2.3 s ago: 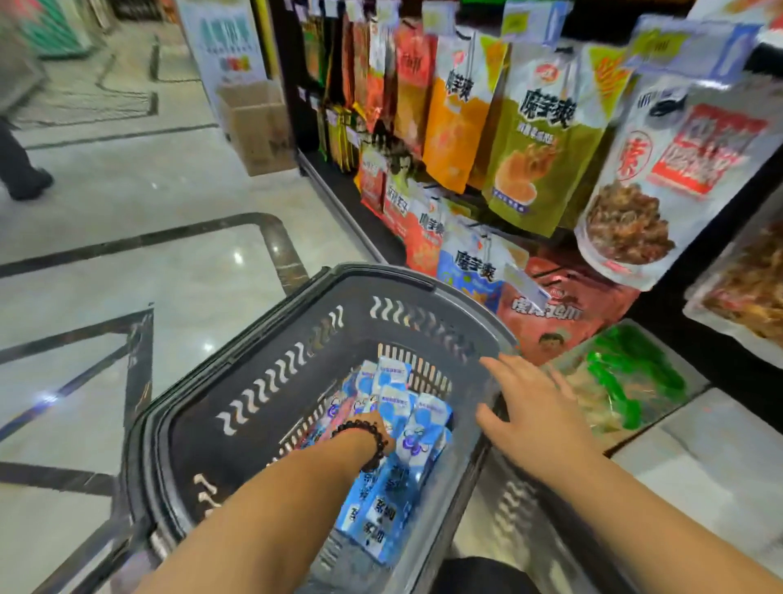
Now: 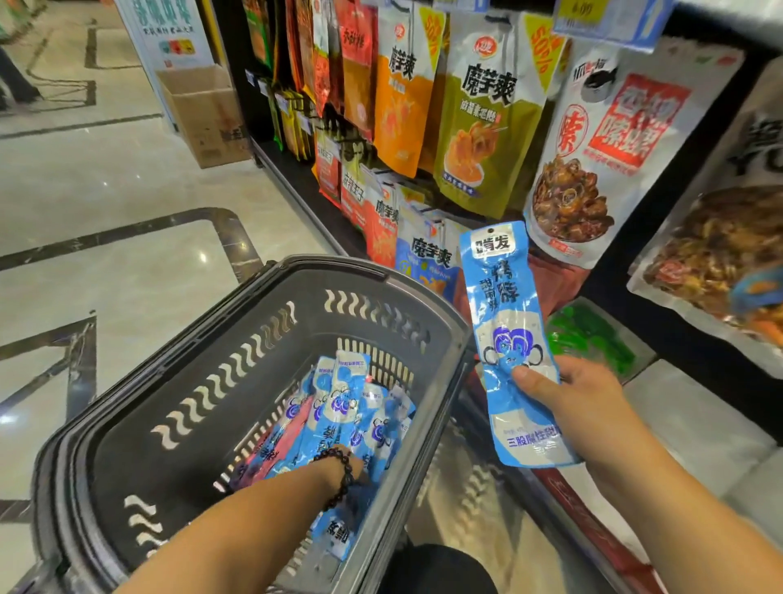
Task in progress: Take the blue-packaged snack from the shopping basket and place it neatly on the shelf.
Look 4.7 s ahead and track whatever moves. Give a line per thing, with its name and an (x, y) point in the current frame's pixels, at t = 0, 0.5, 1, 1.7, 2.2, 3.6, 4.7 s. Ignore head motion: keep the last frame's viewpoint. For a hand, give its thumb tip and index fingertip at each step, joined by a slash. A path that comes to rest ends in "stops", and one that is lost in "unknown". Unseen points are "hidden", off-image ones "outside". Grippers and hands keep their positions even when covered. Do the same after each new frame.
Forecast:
blue snack packet: (514, 345) (666, 432) (757, 567) (721, 554) (731, 538) stops
blue snack packet: hidden hidden (684, 494) (687, 530) (703, 567) outside hidden
right hand: (515, 370)/(509, 372) (674, 455)/(668, 459) (736, 579)/(729, 589) (706, 550)/(725, 564) outside/(765, 561) outside (550, 376)/(554, 333)

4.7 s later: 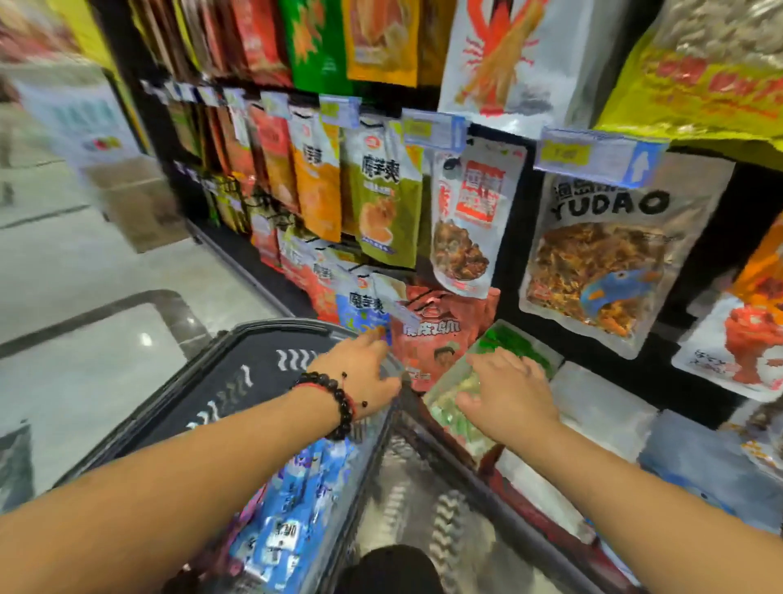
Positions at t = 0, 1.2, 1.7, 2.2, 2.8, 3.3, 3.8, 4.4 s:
blue snack packet: hidden (296, 494) (313, 468) (242, 432) (374, 398) (398, 411) (405, 407) (466, 399)
blue snack packet: hidden hidden hidden hidden hidden (285, 489) (278, 485) (356, 405)
left hand: (390, 376)/(379, 352) (292, 519)/(281, 509) (286, 491)/(283, 468) unknown
right hand: (456, 391)/(457, 356) (387, 434)/(389, 398) (382, 429)/(384, 393) (314, 463)/(309, 396) (363, 402)/(361, 397) (387, 405)/(386, 401) (397, 401)/(394, 395) (462, 389)/(457, 384)

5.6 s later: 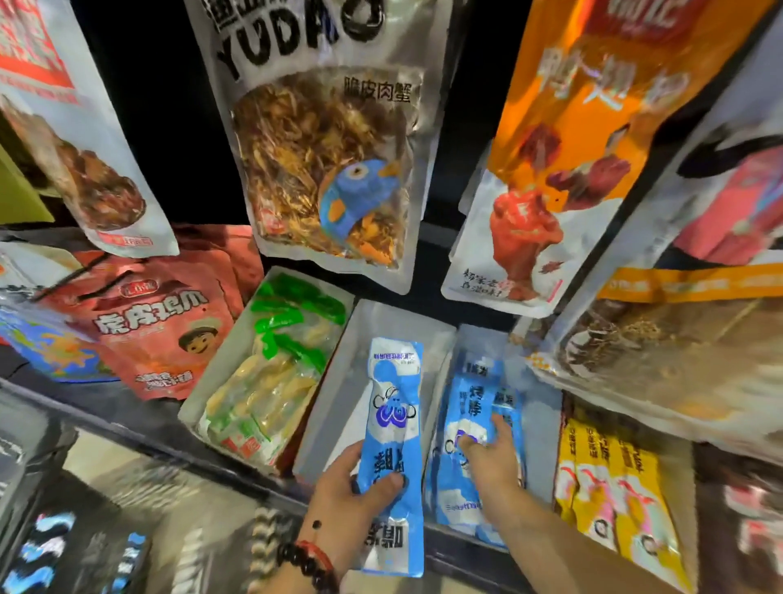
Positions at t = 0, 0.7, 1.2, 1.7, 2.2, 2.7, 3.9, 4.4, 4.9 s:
blue snack packet: (393, 456) (413, 478) (469, 493) (520, 459) (510, 461) (513, 461) hidden hidden hidden
left hand: (399, 484)/(392, 451) (413, 518)/(414, 471) (434, 427)/(434, 392) (437, 460)/(439, 434) (434, 475)/(436, 435) (437, 470)/(434, 432) outside outside outside
right hand: (459, 437)/(488, 418) (483, 406)/(497, 377) (517, 460)/(515, 464) (533, 479)/(522, 441) (496, 479)/(511, 464) (494, 478)/(501, 438) outside outside outside

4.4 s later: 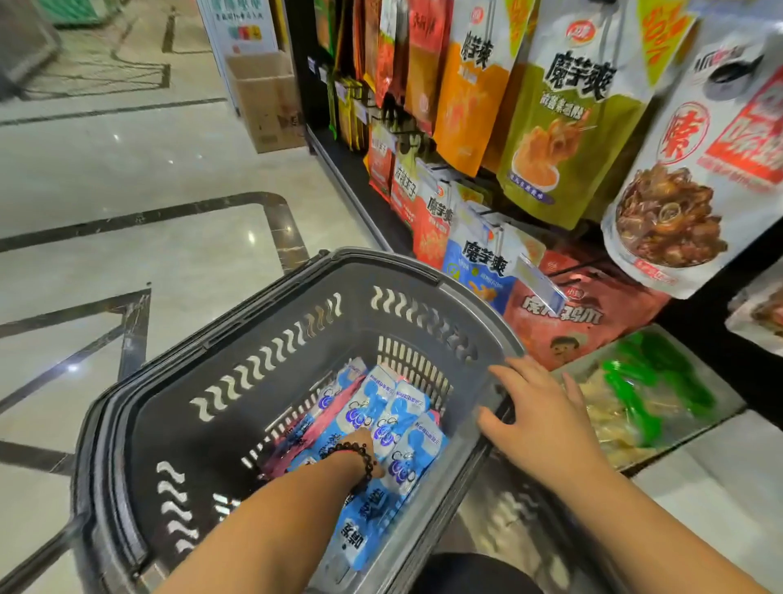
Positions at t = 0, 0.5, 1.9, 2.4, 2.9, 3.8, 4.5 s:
blue snack packet: (391, 484) (388, 473) (519, 325) (573, 357) (604, 368) outside outside
blue snack packet: hidden hidden hidden hidden (387, 457) (664, 530) (699, 576)
left hand: (382, 473)/(359, 433) (361, 449)/(360, 448) (399, 361)/(393, 357) unknown
right hand: (481, 408)/(488, 365) (487, 409)/(486, 371) (510, 362)/(509, 357) (565, 393)/(566, 376) (590, 390)/(584, 381) outside outside

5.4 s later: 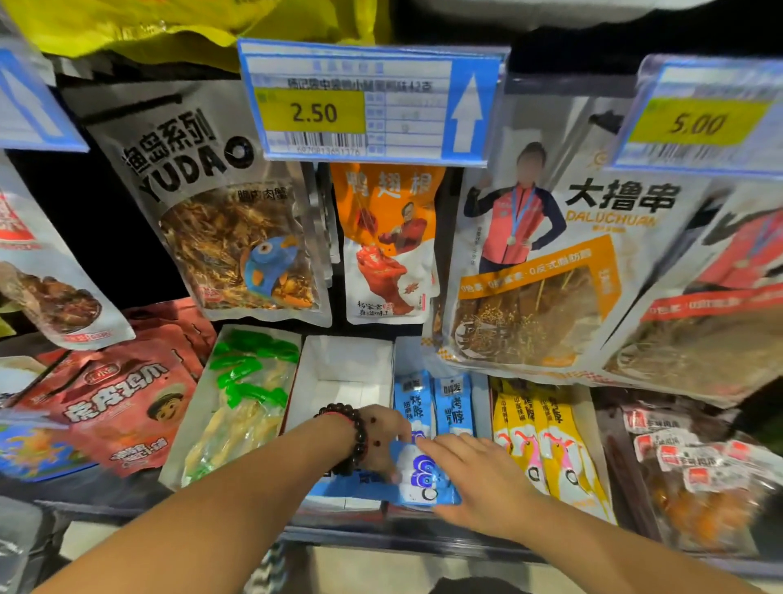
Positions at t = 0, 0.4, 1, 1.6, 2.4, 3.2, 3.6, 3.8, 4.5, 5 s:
blue snack packet: (385, 478) (464, 445) (452, 439) (456, 442) (446, 427) stops
left hand: (403, 456)/(406, 425) (374, 445)/(357, 428) (397, 471)/(384, 454) (408, 486)/(378, 456) (381, 450)/(357, 416) outside outside outside outside outside
right hand: (431, 515)/(425, 442) (455, 448)/(475, 435) (449, 442)/(467, 448) (457, 473)/(471, 444) (466, 478)/(476, 439) (32, 592)/(33, 514) outside outside outside outside

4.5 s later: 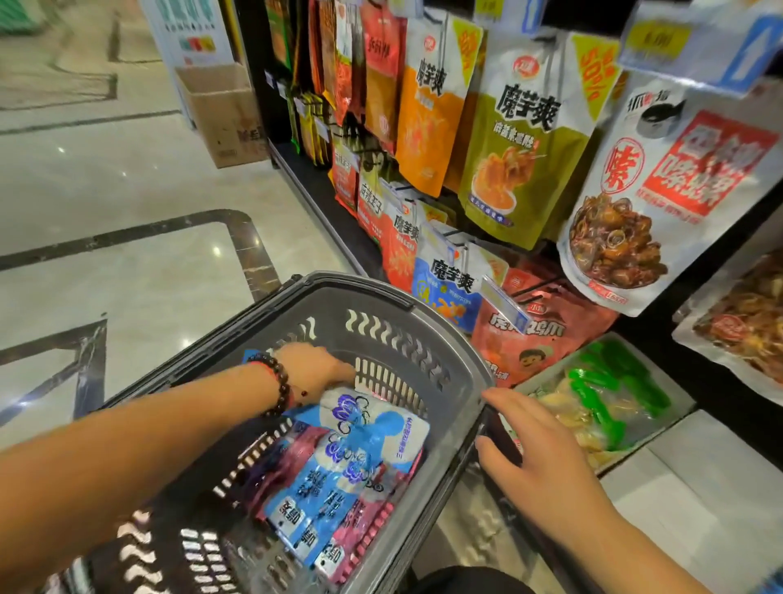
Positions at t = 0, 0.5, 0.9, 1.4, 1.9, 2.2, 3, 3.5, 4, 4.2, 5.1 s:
blue snack packet: (349, 414) (455, 412) (557, 425) (546, 459) (621, 467) outside outside outside outside stops
blue snack packet: hidden hidden (333, 472) (331, 469) (372, 409) (530, 469) outside outside outside outside outside
left hand: (326, 379)/(345, 379) (399, 345)/(400, 329) (352, 454)/(334, 426) (302, 484)/(302, 458) (381, 440)/(385, 426) (532, 521)/(522, 482) outside outside outside outside outside/(703, 593)
right hand: (477, 439)/(472, 395) (441, 428)/(447, 418) (540, 430)/(535, 421) (537, 458)/(531, 448) (591, 463)/(582, 456) (741, 554)/(736, 550) outside outside outside outside outside

